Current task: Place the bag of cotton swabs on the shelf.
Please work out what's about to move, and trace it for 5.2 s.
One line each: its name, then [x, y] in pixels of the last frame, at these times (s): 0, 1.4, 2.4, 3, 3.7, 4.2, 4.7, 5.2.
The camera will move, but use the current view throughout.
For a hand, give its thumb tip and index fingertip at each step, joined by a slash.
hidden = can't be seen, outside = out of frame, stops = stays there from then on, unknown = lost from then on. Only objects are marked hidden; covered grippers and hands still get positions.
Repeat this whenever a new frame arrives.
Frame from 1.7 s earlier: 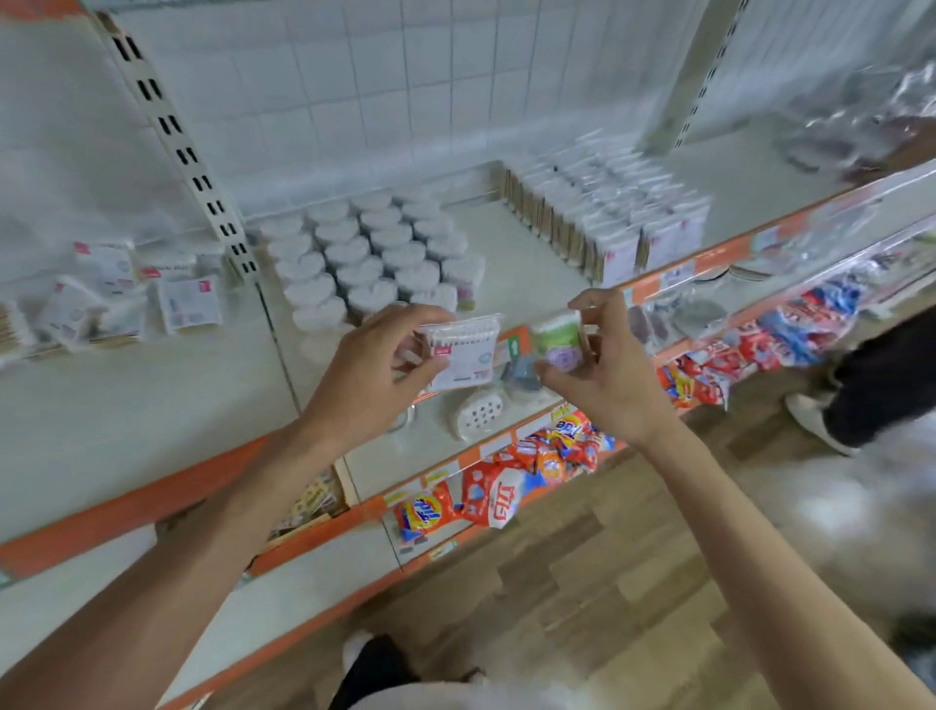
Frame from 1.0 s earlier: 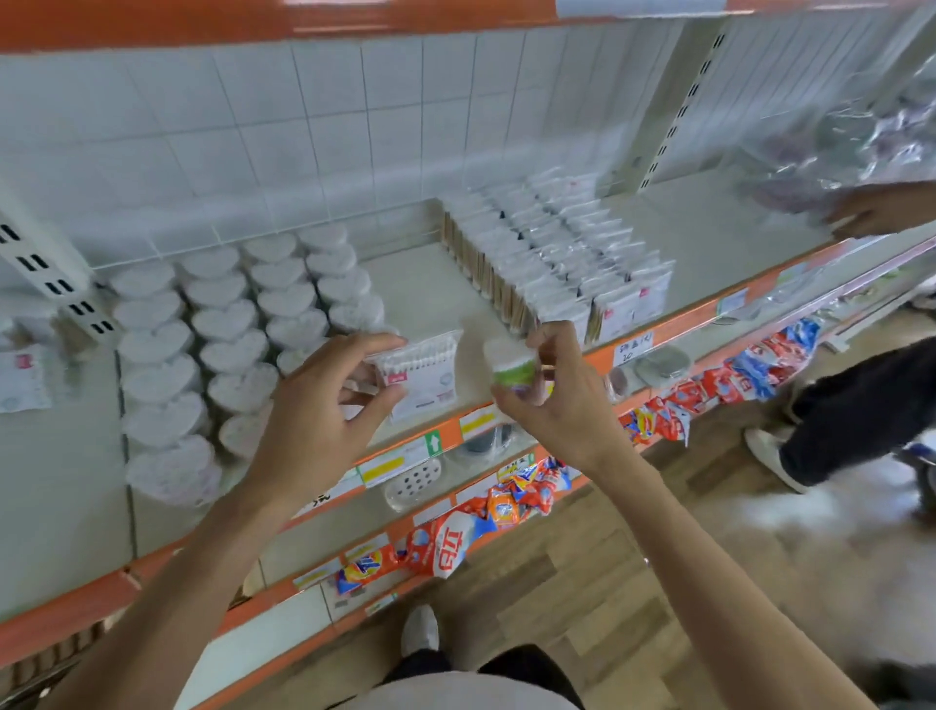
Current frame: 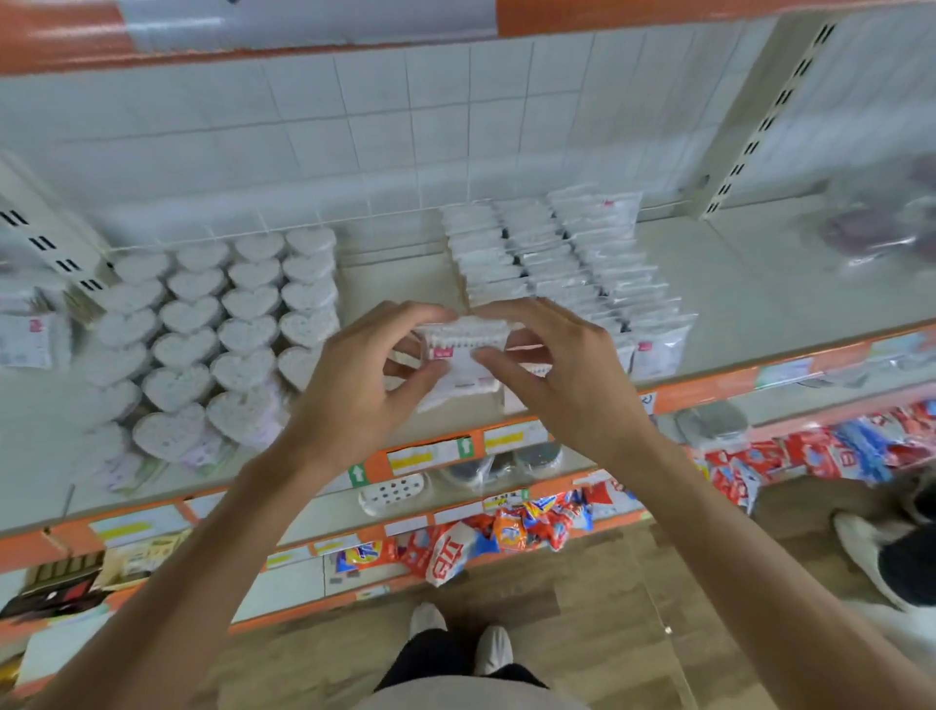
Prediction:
bag of cotton swabs: [462, 356] [630, 222] [634, 212] stops
heart-shaped cotton swab box: [516, 392] [516, 392] [516, 392] [516, 392] [326, 463] [297, 432] [320, 414] [318, 408]
left hand: [446, 362]/[456, 318] [605, 267]/[612, 216] [512, 394]/[493, 343] [358, 441]/[343, 394] [317, 502]/[288, 433] [233, 490]/[210, 429] [208, 499]/[206, 445] [263, 502]/[255, 446]
right hand: [481, 350]/[482, 312] [643, 213]/[637, 202] [589, 311]/[572, 258] [399, 400]/[394, 341] [337, 508]/[341, 441] [293, 477]/[292, 398] [311, 452]/[320, 389] [307, 448]/[318, 377]

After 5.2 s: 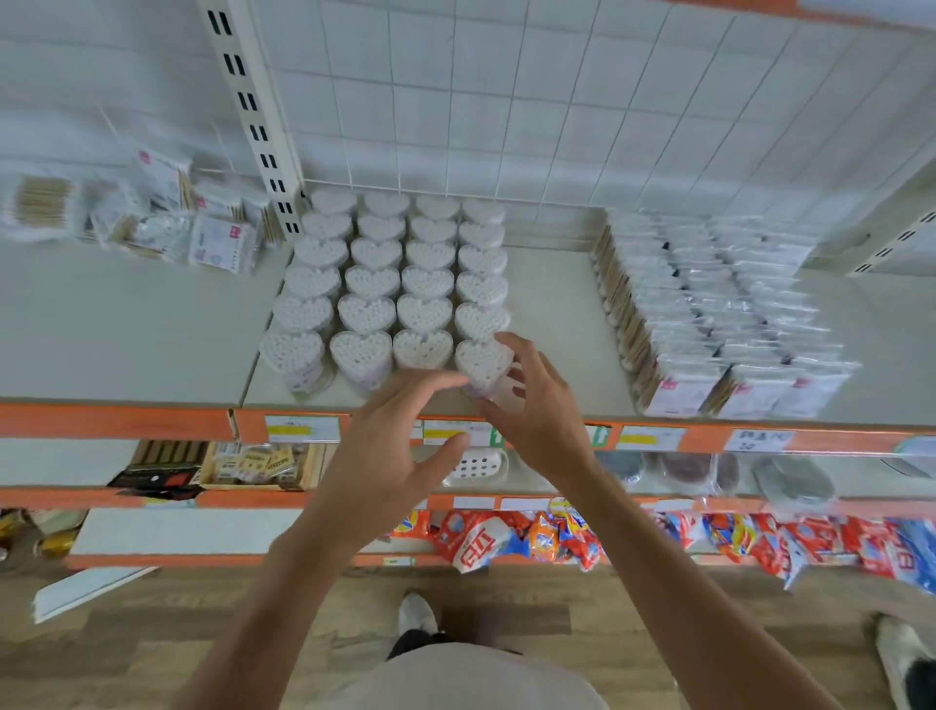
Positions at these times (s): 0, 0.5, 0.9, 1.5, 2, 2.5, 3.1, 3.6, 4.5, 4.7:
bag of cotton swabs: [41, 205] [41, 205] [41, 205] [41, 205] [41, 205] outside [62, 277] [31, 317] [23, 318] [12, 320]
bag of cotton swabs: hidden hidden hidden hidden hidden hidden [48, 221] outside outside outside
left hand: [465, 434]/[467, 382] [403, 503]/[409, 427] [294, 571]/[287, 479] outside outside outside [43, 254]/[31, 213] outside outside outside
right hand: [471, 400]/[496, 337] [500, 462]/[511, 384] [330, 523]/[347, 440] outside outside [22, 213]/[9, 184] [78, 286]/[73, 238] [9, 336]/[50, 270] [7, 339]/[35, 285] [0, 338]/[24, 284]

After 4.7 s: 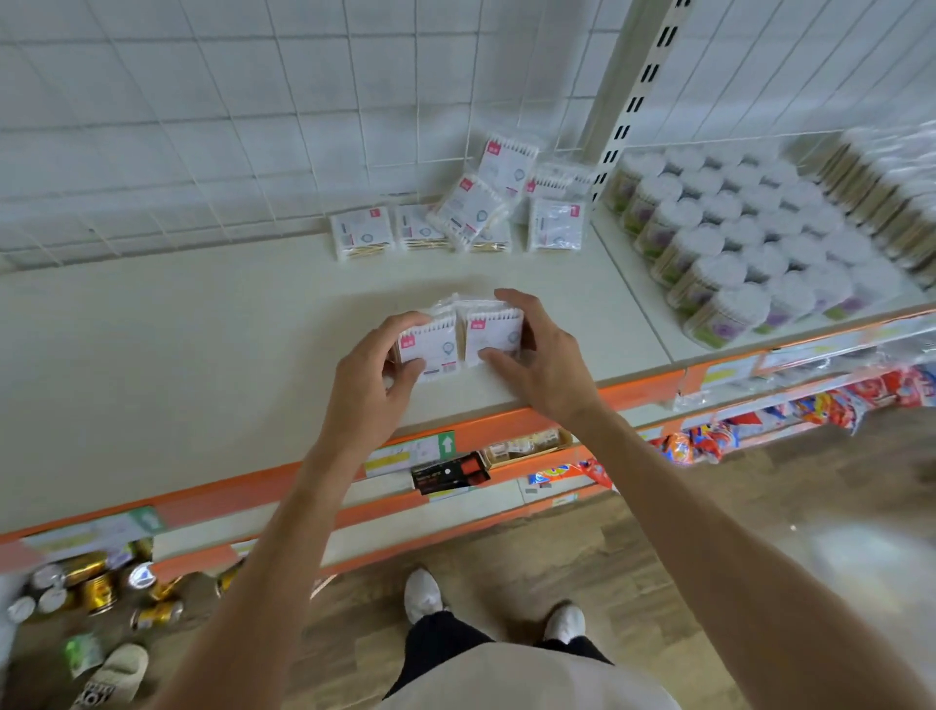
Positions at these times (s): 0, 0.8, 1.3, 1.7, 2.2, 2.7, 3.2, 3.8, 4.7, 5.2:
bag of cotton swabs: [491, 332] outside outside outside outside outside outside outside outside hidden
bag of cotton swabs: [427, 345] [899, 447] outside outside outside outside outside outside outside outside
left hand: [421, 363]/[429, 322] [854, 455]/[921, 428] outside outside outside outside outside outside outside outside
right hand: [485, 352]/[499, 295] outside outside outside outside outside outside outside outside outside

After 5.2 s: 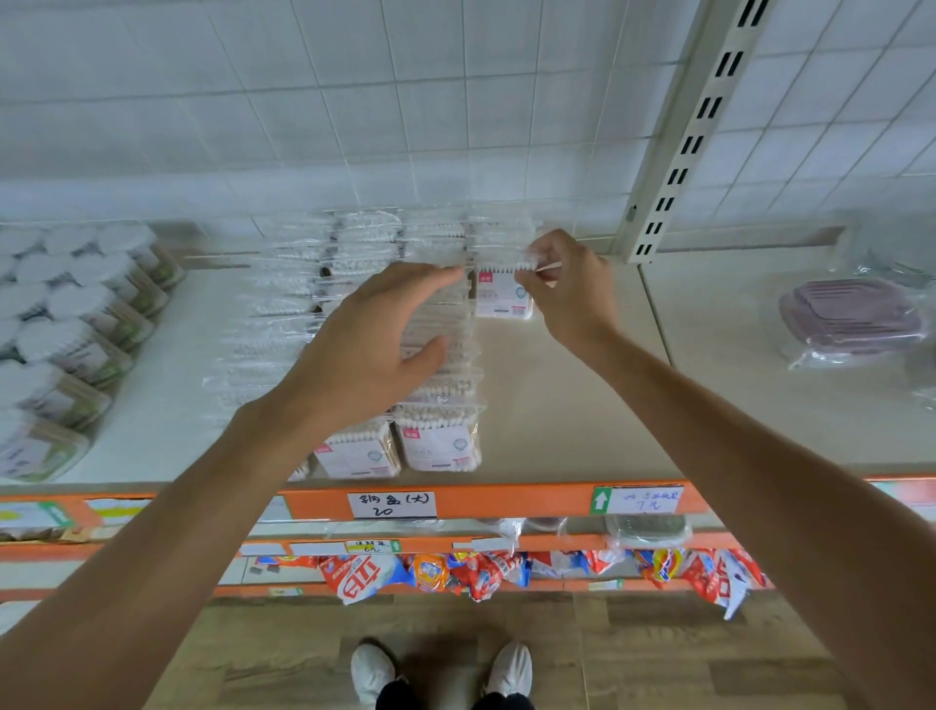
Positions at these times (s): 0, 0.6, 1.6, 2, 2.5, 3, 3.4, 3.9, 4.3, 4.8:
left hand: [441, 334]/[460, 266] [376, 441]/[407, 366] outside outside outside outside outside outside outside outside
right hand: [521, 274]/[530, 256] [483, 379]/[503, 301] outside outside outside outside outside outside outside outside

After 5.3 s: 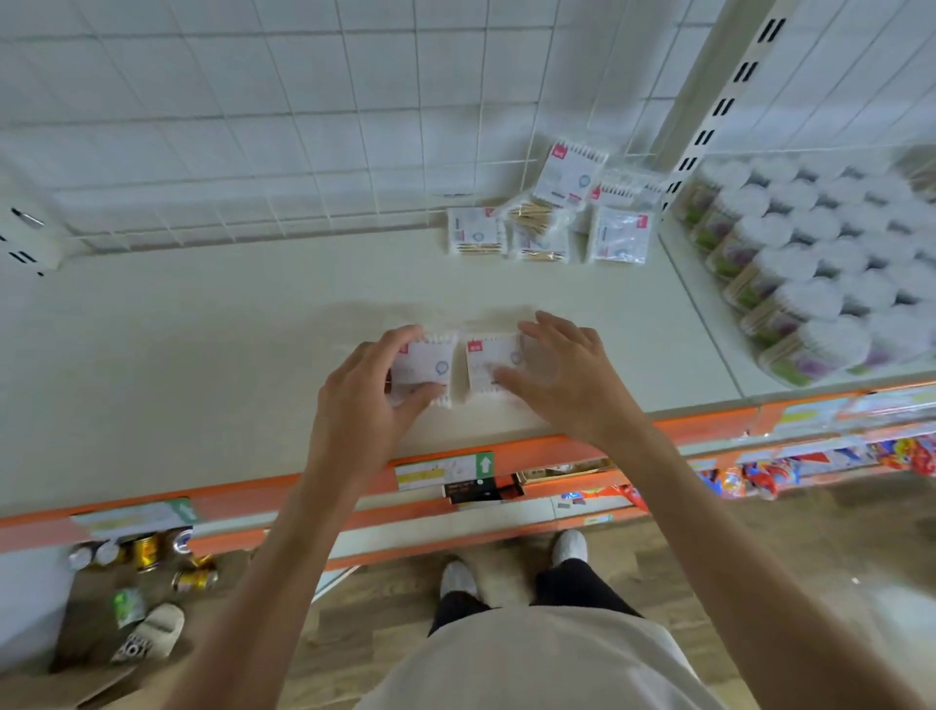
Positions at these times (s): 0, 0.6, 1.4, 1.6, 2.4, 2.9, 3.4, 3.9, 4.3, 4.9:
bag of cotton swabs: [423, 365] [458, 384] outside outside outside outside outside outside outside outside
bag of cotton swabs: [494, 362] [518, 378] outside outside outside outside outside outside outside outside
left hand: [439, 387]/[419, 333] [465, 408]/[450, 351] outside outside outside outside outside outside outside outside
right hand: [498, 371]/[520, 321] [520, 387]/[523, 334] outside outside outside outside outside outside outside outside

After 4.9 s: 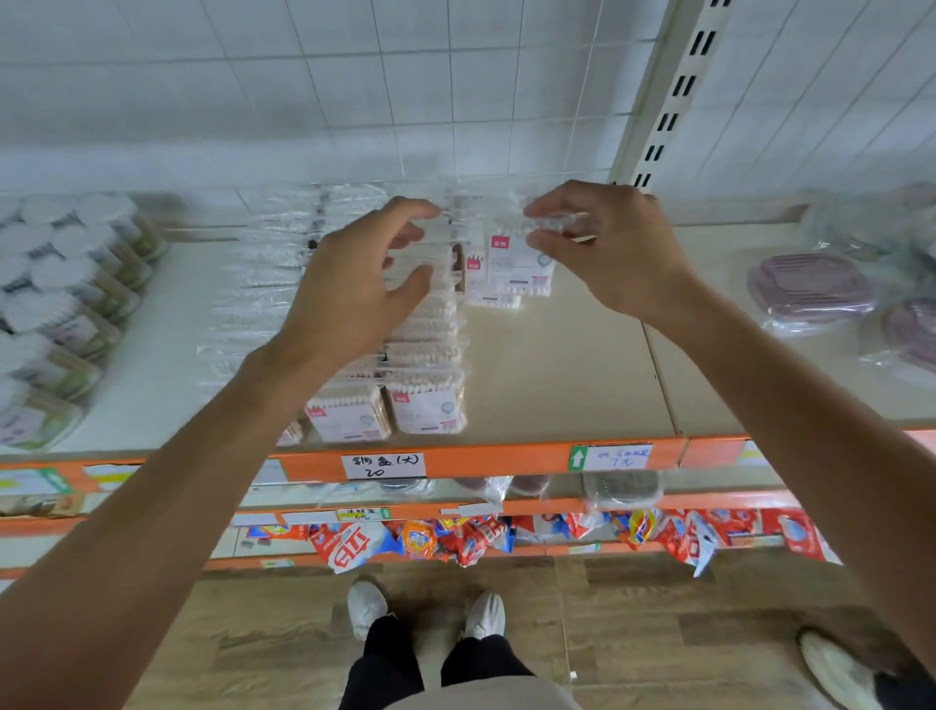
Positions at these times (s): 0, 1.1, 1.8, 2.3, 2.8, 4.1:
bag of cotton swabs: [519, 259] [493, 297] [493, 297] hidden hidden hidden
left hand: [429, 269]/[432, 212] [389, 316]/[399, 265] outside outside outside outside
right hand: [535, 232]/[531, 211] [513, 284]/[542, 221] outside outside outside outside

